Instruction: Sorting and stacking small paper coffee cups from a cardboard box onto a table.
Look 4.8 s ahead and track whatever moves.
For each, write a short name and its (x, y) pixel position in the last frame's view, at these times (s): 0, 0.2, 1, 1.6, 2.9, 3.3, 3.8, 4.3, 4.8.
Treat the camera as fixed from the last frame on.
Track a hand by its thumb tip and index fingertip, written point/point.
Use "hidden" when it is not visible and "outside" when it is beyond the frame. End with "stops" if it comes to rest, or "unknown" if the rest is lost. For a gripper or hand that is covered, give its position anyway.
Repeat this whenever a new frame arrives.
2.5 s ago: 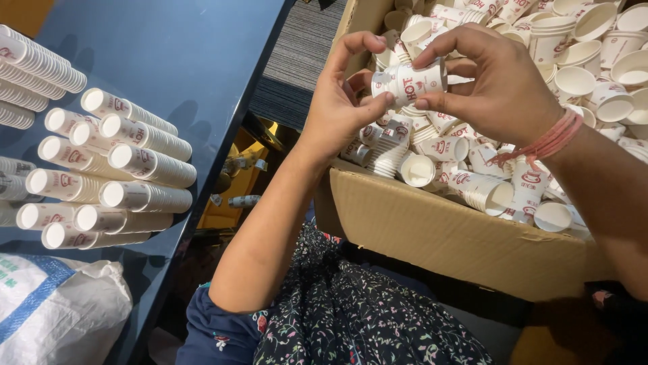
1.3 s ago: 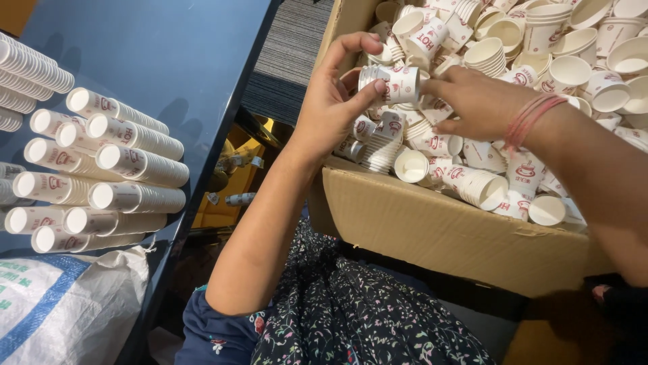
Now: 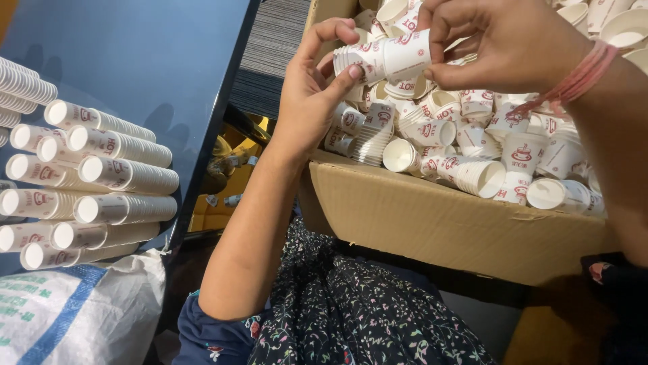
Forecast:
stack of nested white paper cups: (362, 63) (366, 80) (371, 67) (370, 70) (367, 81) (360, 86) (364, 80) (357, 73) (365, 81)
white paper cup with red print: (408, 56) (384, 81) hidden hidden hidden hidden hidden hidden hidden
white paper cup with red print: hidden hidden (444, 89) (397, 66) hidden hidden hidden hidden hidden
white paper cup with red print: hidden hidden hidden hidden (418, 80) (401, 82) (395, 78) hidden hidden
white paper cup with red print: hidden hidden hidden hidden hidden hidden hidden (416, 63) (386, 81)
left hand: (364, 76)/(353, 47) (369, 79)/(357, 41) (369, 83)/(355, 48) (376, 90)/(359, 51) (372, 99)/(366, 54) (373, 102)/(364, 54) (376, 101)/(356, 47) (358, 93)/(343, 51) (371, 96)/(347, 51)
right hand: (424, 74)/(437, 62) (407, 96)/(412, 84) (449, 111)/(439, 77) (401, 86)/(398, 52) (404, 105)/(401, 50) (394, 103)/(384, 57) (385, 103)/(374, 55) (416, 83)/(410, 41) (384, 107)/(371, 49)

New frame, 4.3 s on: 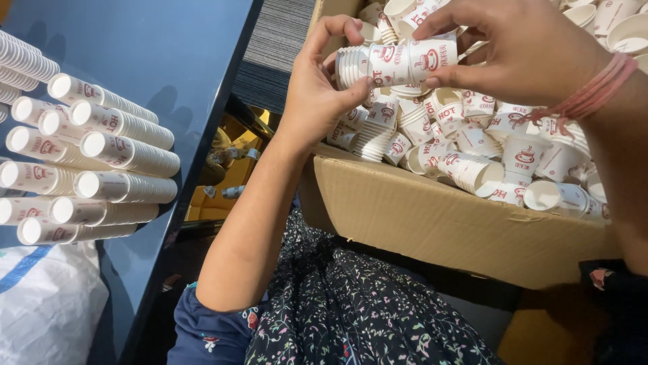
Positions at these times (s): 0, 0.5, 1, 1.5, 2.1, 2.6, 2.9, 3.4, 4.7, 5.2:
stack of nested white paper cups: (371, 66) (379, 74) (376, 75) (381, 82) (375, 78) (370, 69) (379, 76) (374, 80) (360, 79) (358, 74)
white paper cup with red print: (432, 58) (400, 75) hidden hidden hidden hidden hidden hidden hidden hidden
white paper cup with red print: hidden hidden hidden hidden (427, 36) (409, 60) (399, 75) hidden hidden hidden
left hand: (370, 86)/(358, 42) (384, 90)/(363, 42) (379, 92)/(364, 54) (381, 97)/(369, 61) (377, 94)/(364, 60) (374, 86)/(363, 59) (382, 98)/(368, 62) (375, 100)/(365, 67) (365, 97)/(349, 64) (359, 90)/(334, 73)
right hand: (431, 79)/(427, 35) (397, 102)/(387, 41) (437, 114)/(433, 93) (436, 83)/(408, 23) (417, 47)/(412, 24) (409, 82)/(391, 43) (408, 96)/(385, 42) (412, 110)/(405, 88) (389, 105)/(388, 54) (401, 93)/(403, 50)

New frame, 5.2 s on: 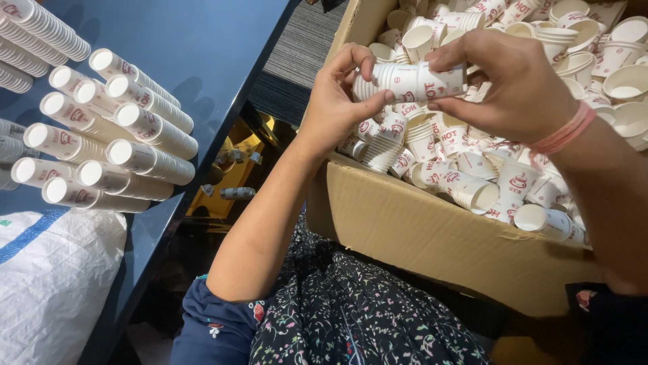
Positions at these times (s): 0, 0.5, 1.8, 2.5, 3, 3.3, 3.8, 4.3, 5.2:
stack of nested white paper cups: (393, 83) (403, 88) (207, 224) (238, 247) (396, 121) (383, 125) (383, 127) (385, 134) (394, 143)
left hand: (390, 99)/(369, 81) (408, 117)/(400, 59) (167, 250)/(159, 201) (230, 262)/(219, 211) (395, 140)/(386, 98) (380, 123)/(367, 108) (380, 127)/(370, 112) (382, 133)/(371, 117) (386, 138)/(381, 115)
right hand: (431, 106)/(438, 66) (402, 113)/(414, 64) (218, 248)/(195, 210) (341, 164)/(325, 119) (405, 176)/(402, 173) (429, 130)/(426, 127) (447, 97)/(455, 65) (431, 134)/(432, 111) (418, 143)/(435, 128)

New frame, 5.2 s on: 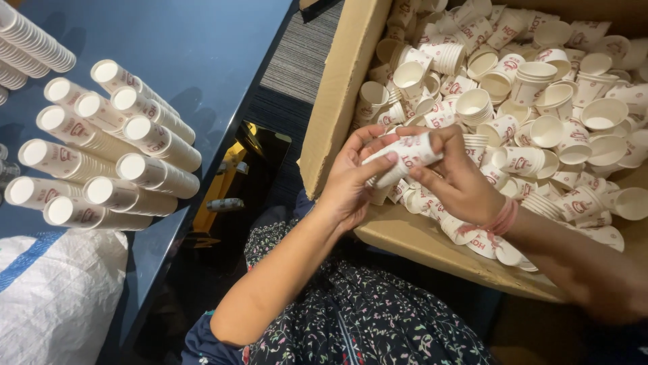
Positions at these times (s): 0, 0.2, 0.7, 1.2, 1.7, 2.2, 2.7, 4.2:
stack of nested white paper cups: (399, 159) (399, 163) (399, 155) (402, 158) (406, 155) (405, 147) (403, 147) (398, 154)
white paper cup with red print: hidden hidden (505, 126) (450, 130) (430, 148) hidden hidden hidden
few nested white paper cups: hidden hidden hidden hidden hidden hidden (466, 144) (439, 155)
left hand: (392, 155)/(383, 130) (398, 164)/(385, 141) (398, 156)/(383, 140) (406, 159)/(392, 142) (405, 155)/(390, 133) (399, 147)/(382, 129) (405, 147)/(387, 128) (413, 155)/(393, 130)
right hand: (424, 159)/(440, 145) (448, 153)/(445, 125) (513, 115)/(494, 83) (458, 147)/(442, 117) (436, 164)/(422, 112) (444, 168)/(442, 158) (454, 168)/(460, 121) (426, 176)/(423, 136)

